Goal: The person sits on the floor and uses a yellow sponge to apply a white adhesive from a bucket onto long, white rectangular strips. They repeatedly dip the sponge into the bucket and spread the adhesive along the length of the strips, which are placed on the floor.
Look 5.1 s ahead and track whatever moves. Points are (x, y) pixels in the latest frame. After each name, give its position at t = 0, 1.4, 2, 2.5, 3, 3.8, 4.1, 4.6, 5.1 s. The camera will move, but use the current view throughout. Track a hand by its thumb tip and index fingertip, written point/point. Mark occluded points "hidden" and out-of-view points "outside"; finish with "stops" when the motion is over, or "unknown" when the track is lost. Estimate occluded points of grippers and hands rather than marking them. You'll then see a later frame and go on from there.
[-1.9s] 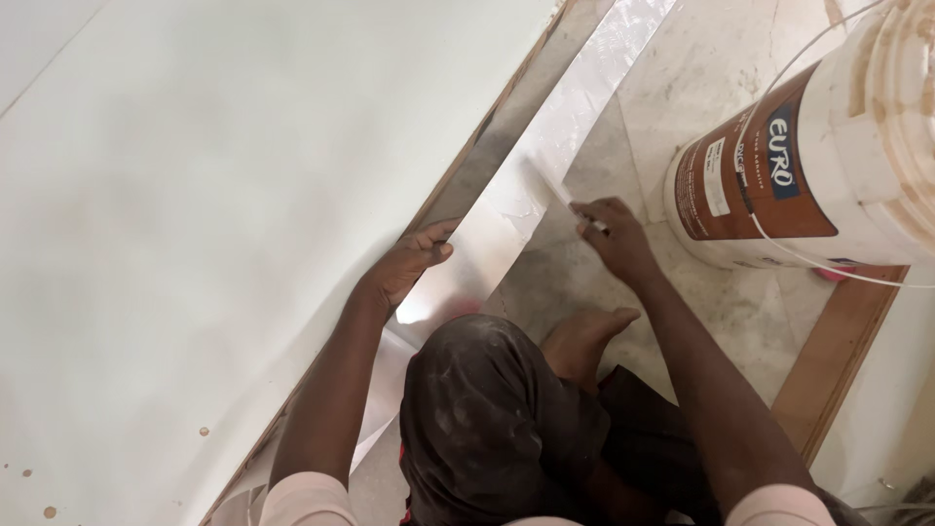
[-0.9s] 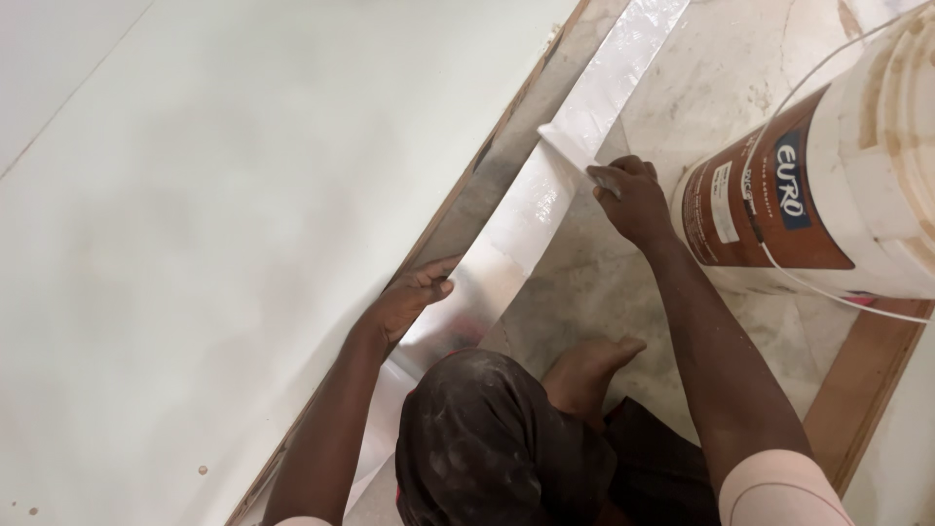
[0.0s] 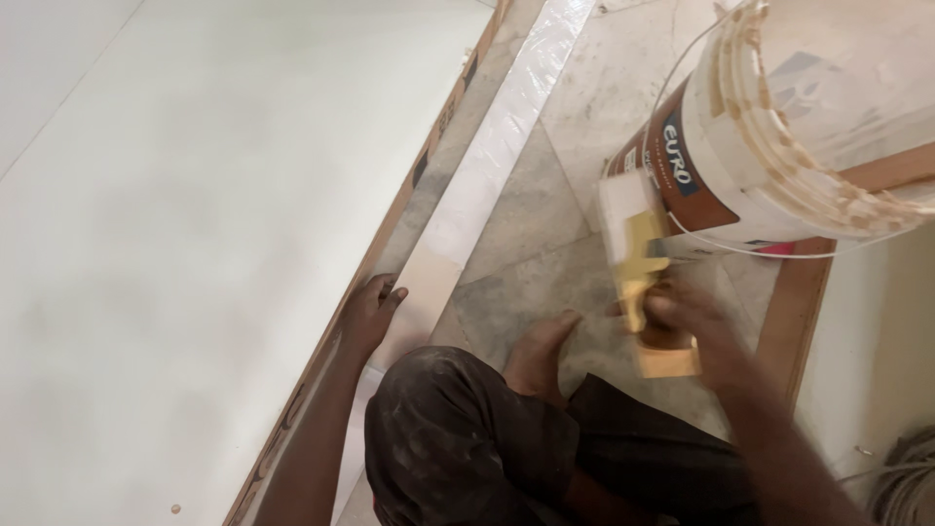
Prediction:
flat gold and white spreader: (643, 270) (766, 217) (701, 217) (687, 254) (723, 214) (877, 100) outside outside (911, 108)
white Euro adhesive bucket: (760, 146) (858, 236) (835, 269) (871, 295) (872, 259) (697, 107) (716, 109) (663, 195) (663, 195)
long glossy white laminate strip: (435, 263) (458, 221) stops
left hand: (404, 291)/(393, 281) (708, 280)/(693, 186) (687, 310)/(660, 216) (725, 333)/(699, 237) (735, 324)/(702, 225) (665, 81)/(616, 53) (669, 86)/(628, 65) (571, 185)/(568, 176) (441, 273)/(433, 257)
right hand: (663, 306)/(633, 296) (717, 204)/(717, 207) (719, 216)/(716, 216) (688, 213)/(680, 207) (733, 170)/(728, 153) (877, 99)/(896, 75) outside outside outside/(907, 83)

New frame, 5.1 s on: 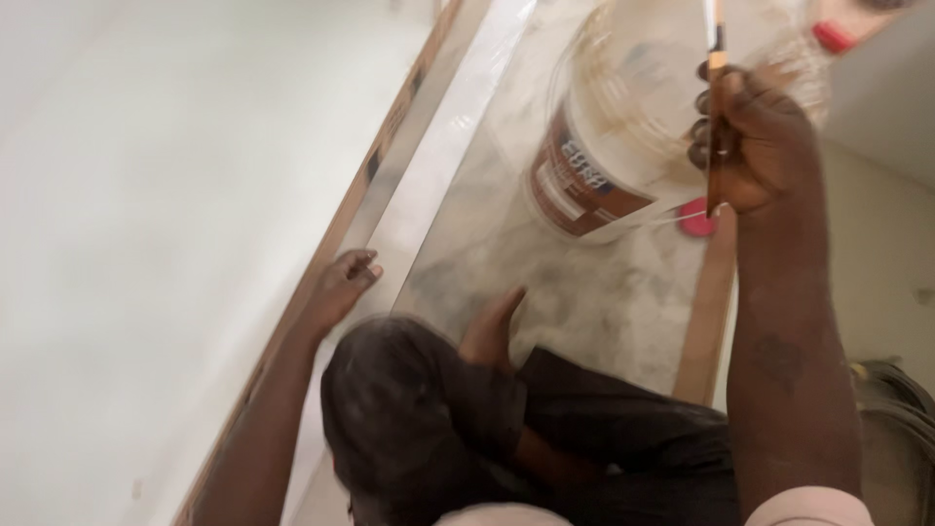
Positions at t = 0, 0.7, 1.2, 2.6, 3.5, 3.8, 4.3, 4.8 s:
flat gold and white spreader: (716, 95) (406, 270) (389, 279) (422, 259) (421, 255) (417, 229) (417, 244) (445, 237)
long glossy white laminate strip: (402, 241) (402, 241) (402, 241) (402, 241) (402, 241) (402, 241) (402, 241) (350, 316)
long curled white strip: (307, 453) (268, 478) (232, 457) (203, 489) outside outside outside outside
left hand: (379, 268)/(374, 255) (357, 384)/(342, 325) (355, 381)/(330, 325) (334, 388)/(329, 337) outside outside outside (325, 371)/(295, 352)
right hand: (735, 78)/(712, 77) (426, 299)/(412, 273) (408, 327)/(394, 295) (449, 268)/(439, 272) (456, 257)/(453, 256) (451, 235)/(436, 236) (447, 246)/(427, 240) (455, 248)/(447, 226)

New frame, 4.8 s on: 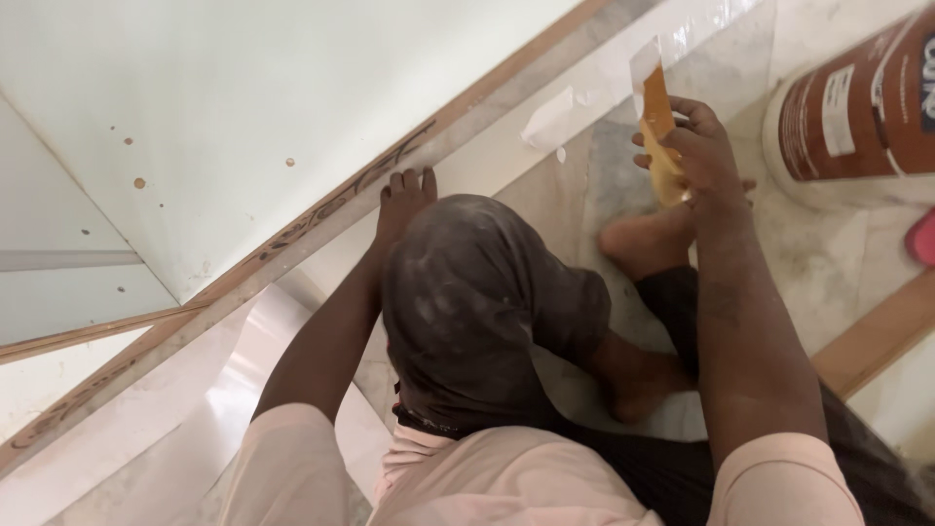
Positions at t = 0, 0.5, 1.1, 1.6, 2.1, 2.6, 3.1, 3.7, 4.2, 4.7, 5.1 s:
flat gold and white spreader: (657, 117) (646, 139) (573, 159) (578, 158) (606, 135) (574, 149) (631, 131) (588, 122) (598, 158) (614, 82) (625, 75)
long glossy white laminate strip: (489, 158) (468, 159) (427, 152) (433, 172) (490, 184) (485, 177) (500, 172) (504, 174) (500, 169) (510, 162) (516, 167)
left hand: (445, 203)/(424, 168) (452, 213)/(437, 156) (390, 210)/(398, 130) (418, 163)/(398, 154) (507, 127)/(502, 127) (501, 112)/(501, 125) (510, 110)/(518, 115) (510, 120)/(519, 121) stops
right hand: (665, 136)/(665, 103) (644, 149)/(642, 121) (569, 180)/(579, 156) (570, 177)/(584, 160) (597, 164)/(613, 147) (585, 196)/(578, 160) (646, 163)/(637, 127) (614, 172)/(597, 133) (627, 208)/(610, 173) (628, 132)/(618, 98) (648, 119)/(637, 85)

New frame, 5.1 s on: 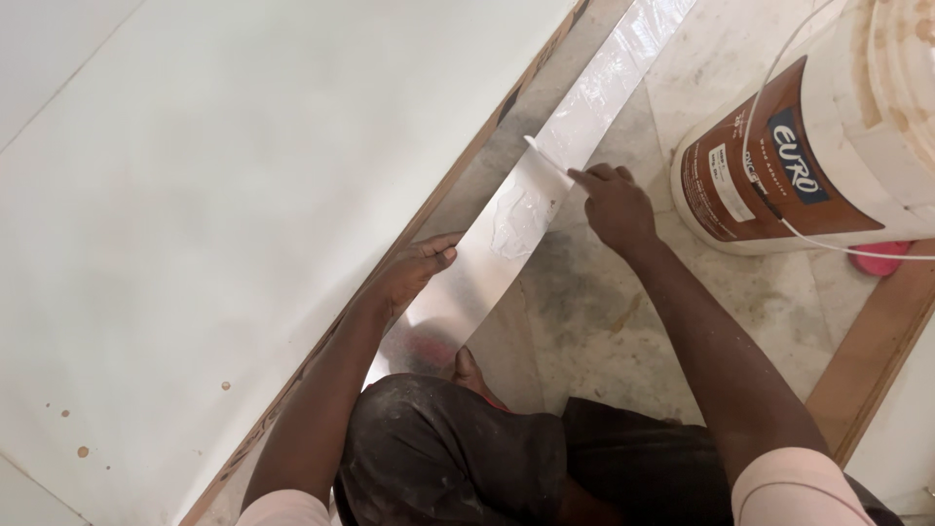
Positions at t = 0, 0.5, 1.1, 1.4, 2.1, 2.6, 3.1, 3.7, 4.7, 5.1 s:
flat gold and white spreader: (557, 165) (549, 166) (560, 168) (549, 234) (576, 183) (545, 206) (533, 204) (548, 242) (532, 304) (548, 257)
long glossy white laminate strip: (494, 245) (489, 244) (495, 243) (491, 240) (501, 242) (497, 244) (496, 248) (491, 262) (486, 270) (495, 274)
left hand: (458, 250)/(470, 237) (453, 247)/(465, 235) (458, 243)/(470, 232) (458, 238)/(470, 227) (464, 237)/(476, 228) (463, 232)/(481, 232) (466, 251)/(474, 247) (453, 282)/(470, 260) (453, 281)/(469, 269) (460, 300)/(468, 260)
right hand: (594, 200)/(571, 171) (582, 206)/(558, 175) (580, 203)/(569, 171) (578, 284)/(559, 251) (604, 217)/(589, 193) (576, 250)/(559, 221) (555, 258)/(543, 223) (560, 273)/(544, 240) (572, 350)/(550, 320) (562, 285)/(547, 252)

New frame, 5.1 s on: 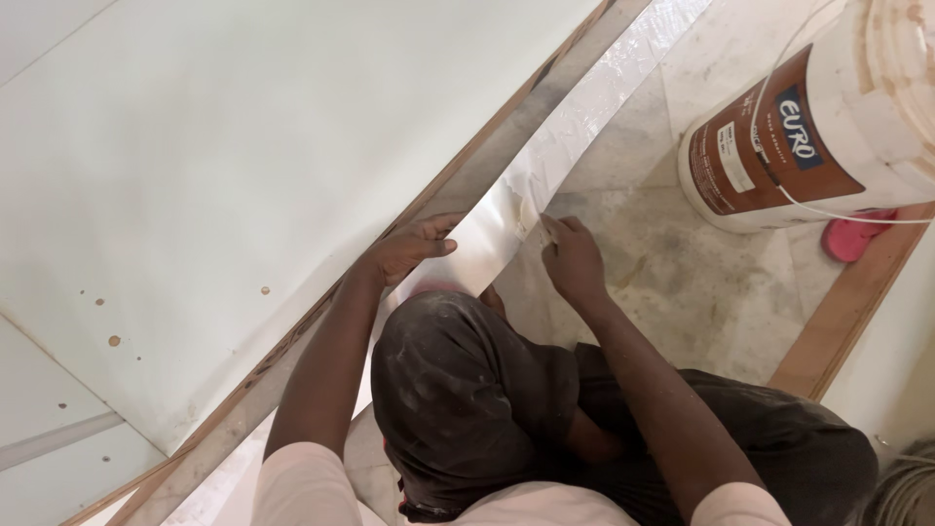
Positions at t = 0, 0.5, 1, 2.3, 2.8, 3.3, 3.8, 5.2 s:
flat gold and white spreader: (544, 219) (517, 204) (542, 241) (535, 252) (539, 219) (489, 210) (567, 210) (559, 278)
left hand: (461, 243)/(469, 216) (449, 244)/(463, 227) (453, 248)/(467, 233) (459, 226)/(469, 211) (460, 242)/(471, 223) (463, 244)/(471, 223) (456, 236)/(463, 220) (452, 220)/(462, 207)
right hand: (553, 245)/(543, 215) (536, 255)/(522, 219) (561, 282)/(551, 248) (558, 297)/(541, 263) (555, 257)/(545, 222) (522, 255)/(503, 223) (593, 253)/(579, 219) (576, 319)/(561, 287)

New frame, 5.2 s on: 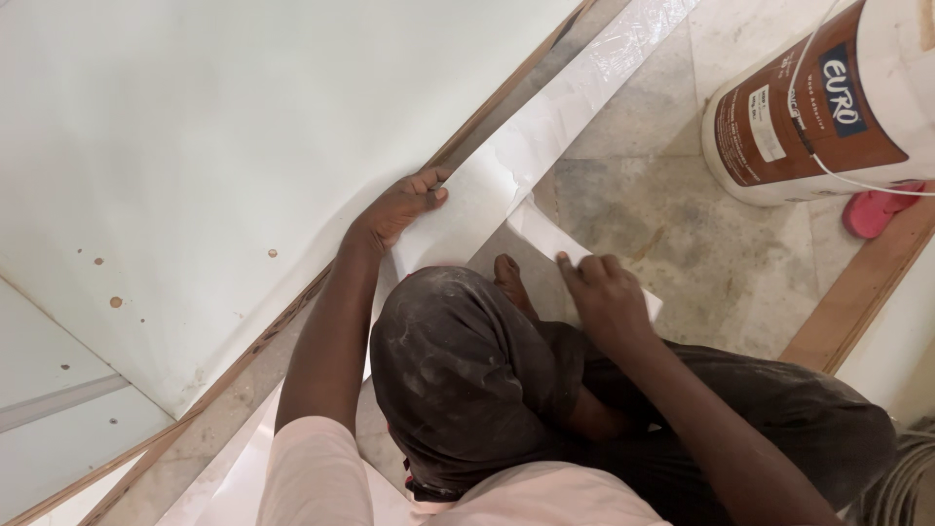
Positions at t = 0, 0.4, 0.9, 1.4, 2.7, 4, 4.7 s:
flat gold and white spreader: (562, 248) (527, 235) (577, 263) (539, 201) (572, 192) (591, 222) (530, 190)
long glossy white laminate strip: (479, 197) (481, 176) (479, 196) (479, 190) (479, 202) stops
right hand: (580, 290)/(565, 258) (545, 231)/(537, 235) (598, 256)/(596, 262) (539, 220)/(545, 215) (559, 230)/(569, 231) (605, 257)/(602, 227) (546, 219)/(541, 190)

